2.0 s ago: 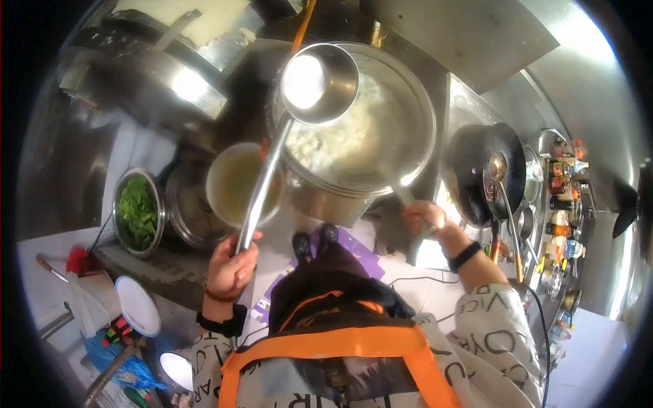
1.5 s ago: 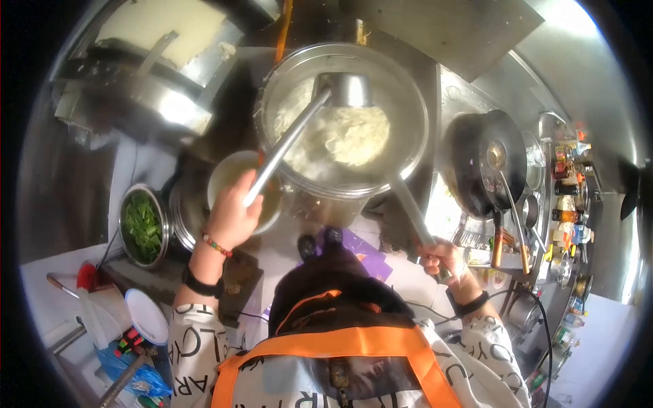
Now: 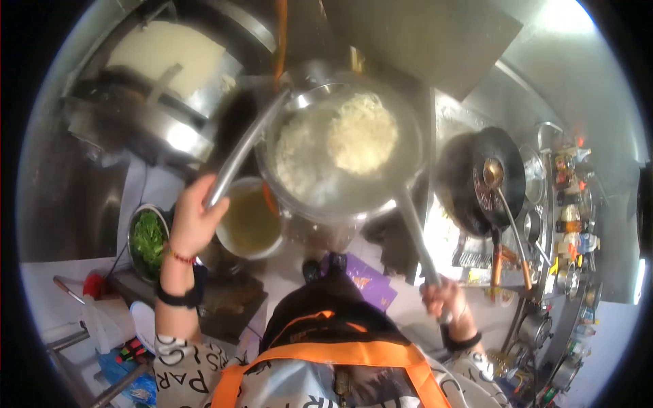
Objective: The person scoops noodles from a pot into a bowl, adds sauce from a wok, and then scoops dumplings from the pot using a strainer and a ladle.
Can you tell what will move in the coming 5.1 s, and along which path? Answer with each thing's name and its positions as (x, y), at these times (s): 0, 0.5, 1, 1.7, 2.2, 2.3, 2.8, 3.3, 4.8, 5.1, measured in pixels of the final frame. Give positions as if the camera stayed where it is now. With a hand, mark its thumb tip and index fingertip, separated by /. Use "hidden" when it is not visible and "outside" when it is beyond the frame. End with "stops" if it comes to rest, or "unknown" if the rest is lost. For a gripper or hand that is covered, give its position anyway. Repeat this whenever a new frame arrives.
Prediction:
long-handled steel ladle: (304, 88) (277, 87) (284, 103) (306, 123) (314, 86) (290, 80) (260, 192) (339, 173) (292, 133) (332, 128)
long-handled mesh strainer: (367, 141) (370, 145) (373, 155) (396, 82) (355, 147) (359, 137) (349, 185) (364, 193) (365, 165) (375, 169)
portion of noodles: (363, 135) (369, 139) (374, 152) (376, 79) (349, 150) (353, 142) (344, 182) (368, 193) (365, 165) (373, 170)
left hand: (226, 200)/(226, 183) (221, 229)/(220, 219) (242, 224)/(242, 214) (287, 199)/(287, 201) (270, 242)/(268, 212) (247, 270)/(246, 238) (256, 333)/(258, 325) (341, 271)/(337, 273) (273, 257)/(264, 232) (303, 255)/(297, 230)
right hand: (429, 288)/(423, 280) (403, 275)/(404, 275) (405, 281)/(403, 279) (485, 341)/(474, 325) (415, 306)/(407, 296) (427, 310)/(418, 301) (400, 302)/(400, 299) (395, 312)/(398, 308) (401, 297)/(403, 293) (401, 298)/(405, 296)

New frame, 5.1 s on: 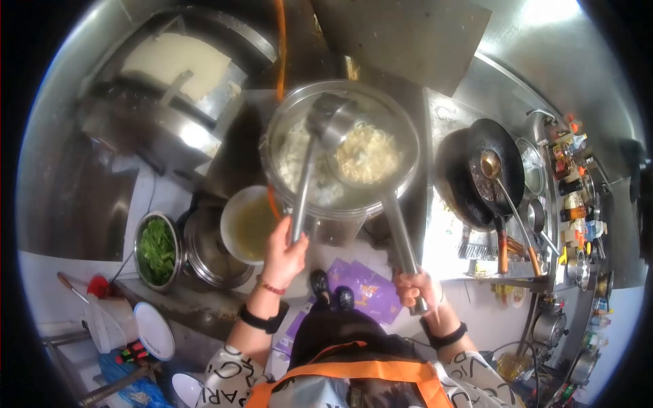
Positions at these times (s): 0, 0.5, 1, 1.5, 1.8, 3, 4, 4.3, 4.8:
long-handled steel ladle: (329, 119) (356, 154) (305, 133) (269, 136) (239, 248) (203, 273) (213, 272) (199, 279) (216, 292)
long-handled mesh strainer: (369, 153) (382, 161) (385, 150) (403, 126) (265, 190) (245, 230) (240, 236) (226, 234) (202, 243)
portion of noodles: (367, 154) (386, 158) (383, 150) (394, 126) (259, 193) (243, 229) (240, 235) (225, 233) (201, 244)
left hand: (306, 239)/(299, 216) (329, 251)/(333, 240) (292, 253)/(290, 245) (283, 264)/(264, 242) (260, 363)/(258, 352) (244, 339)/(238, 332) (254, 338)/(246, 330) (237, 339)/(235, 339) (230, 317)/(232, 311)
right hand: (404, 278)/(409, 276) (404, 279)/(407, 276) (419, 279)/(416, 273) (459, 309)/(456, 300) (448, 375)/(434, 362) (289, 282)/(293, 282) (291, 288)/(294, 287) (297, 299)/(299, 296) (291, 330)/(295, 324)

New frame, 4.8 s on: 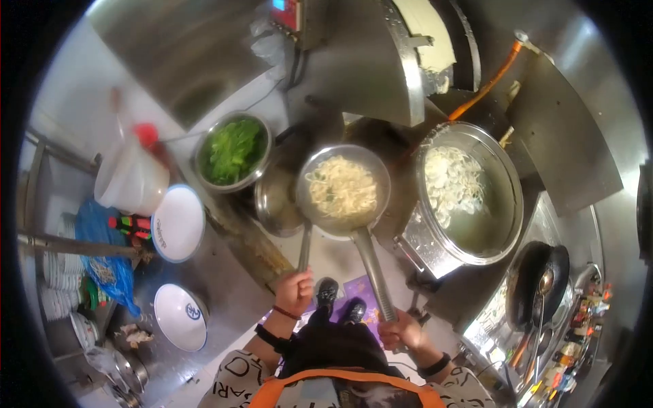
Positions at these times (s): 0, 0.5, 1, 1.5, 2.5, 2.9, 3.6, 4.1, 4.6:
long-handled steel ladle: (306, 240) (396, 279) (493, 240) (480, 201) (522, 198) (546, 199) (538, 193) (557, 185) (544, 186)
long-handled mesh strainer: (344, 188) (463, 213) (552, 246) (517, 232) (501, 244) (505, 242) (529, 240) (544, 261) (631, 238)
portion of noodles: (342, 188) (431, 199) (540, 231) (517, 242) (493, 235) (493, 232) (523, 232) (533, 252) (630, 223)
left hand: (304, 273)/(308, 269) (371, 328)/(381, 305) (462, 296)/(467, 274) (444, 306)/(439, 285) (434, 325)/(435, 300) (442, 324)/(447, 300) (456, 311)/(456, 289) (463, 312)/(468, 281) (511, 340)/(540, 301)
right hand: (382, 325)/(386, 321) (479, 399)/(476, 389) (522, 368)/(522, 363) (521, 341)/(504, 345) (479, 352)/(475, 349) (481, 352)/(477, 350) (496, 370)/(497, 363) (512, 376)/(507, 372) (553, 389)/(554, 375)

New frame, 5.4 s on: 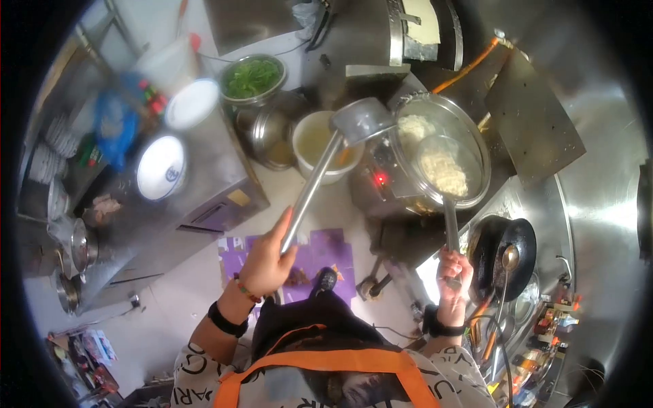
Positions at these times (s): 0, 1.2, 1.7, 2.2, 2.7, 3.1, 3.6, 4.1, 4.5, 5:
long-handled steel ladle: (359, 121) (122, 150) (127, 145) (144, 127) (315, 134) (330, 138) stops
long-handled mesh strainer: (443, 168) (196, 97) (186, 108) (186, 106) (339, 146) (329, 149) stops
portion of noodles: (443, 172) (150, 160) (162, 172) stops
black wok with wooden handle: (510, 259) (510, 259) (510, 259) (510, 259) (510, 259) (510, 259) (511, 261) (497, 256) (276, 154) (97, 159)
wok ladle with wooden grip: (510, 257) (510, 257) (510, 257) (510, 257) (510, 257) (510, 257) (519, 259) (509, 236) (312, 171) (144, 146)
left hand: (293, 247)/(290, 208) (123, 231)/(123, 228) (131, 251)/(123, 234) (166, 251)/(151, 233) (300, 174)/(300, 176) (340, 181)/(338, 182) (483, 311)/(481, 311) (452, 348)/(452, 342) (282, 351)/(275, 340) (127, 274)/(122, 265)
right hand: (459, 252)/(450, 248) (199, 270)/(202, 258) (212, 276)/(218, 263) (232, 283)/(233, 267) (327, 188)/(326, 190) (498, 278)/(507, 259) (502, 339)/(506, 334) (502, 360)/(510, 347) (437, 330)/(435, 312) (213, 242)/(198, 216)

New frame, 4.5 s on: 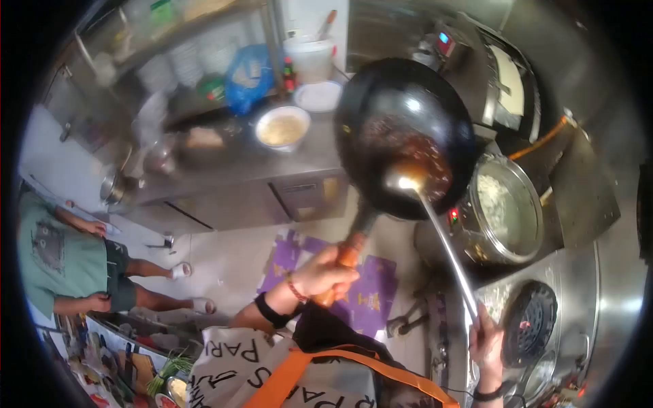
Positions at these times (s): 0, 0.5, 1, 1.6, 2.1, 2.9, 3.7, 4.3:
black wok with wooden handle: (404, 138) (242, 84) (242, 78) (250, 63) (252, 70) (535, 313) (540, 333) (542, 335)
wok ladle with wooden grip: (407, 180) (275, 105) (256, 104) (291, 105) (306, 125) (533, 295) (543, 318) (543, 318)
steel water scoop: (510, 395) (510, 395) (510, 395) (510, 395) (510, 395) (510, 395) (549, 378) (541, 377)
left hand: (358, 277)/(354, 266) (224, 174)/(223, 166) (218, 168)/(219, 160) (220, 158)/(218, 148) (230, 159)/(229, 149) (478, 362)/(483, 359) (509, 371)/(510, 364) (508, 372)/(509, 366)
right hand: (480, 326)/(486, 301) (327, 181)/(324, 157) (322, 170)/(316, 148) (353, 168)/(346, 148) (363, 203)/(360, 178) outside (519, 407)/(524, 407) (517, 407)/(518, 406)

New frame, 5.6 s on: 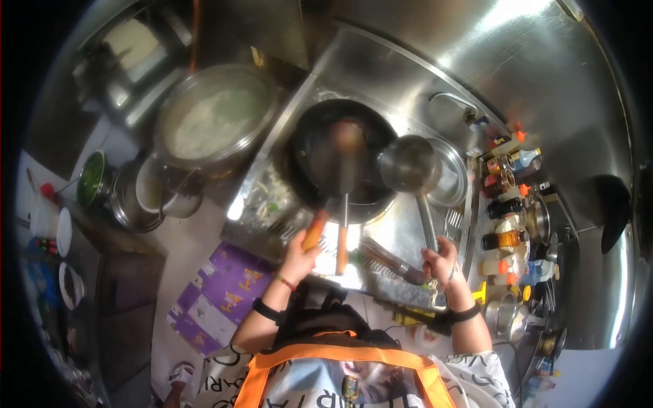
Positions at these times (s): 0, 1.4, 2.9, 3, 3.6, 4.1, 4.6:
wok ladle with wooden grip: (347, 138) (347, 138) (356, 141) (356, 140) (357, 164) (335, 143) (275, 107)
steel water scoop: (410, 164) (445, 161) (433, 160) stops
bamboo wok brush: (394, 262) (394, 262) (394, 262) (398, 262) (383, 162) (357, 166) (358, 169)
left hand: (321, 246)/(318, 236) (318, 264)/(311, 253) (321, 251)/(345, 252) (320, 231)/(340, 227) (314, 247)/(331, 247) (297, 238)/(302, 227) (236, 278)/(230, 252)
right hand: (425, 250)/(428, 247) (473, 243)/(472, 242) (478, 208)/(473, 213) (421, 273)/(424, 258) (402, 202)/(409, 182) (379, 190)/(376, 172) (366, 183)/(360, 167)

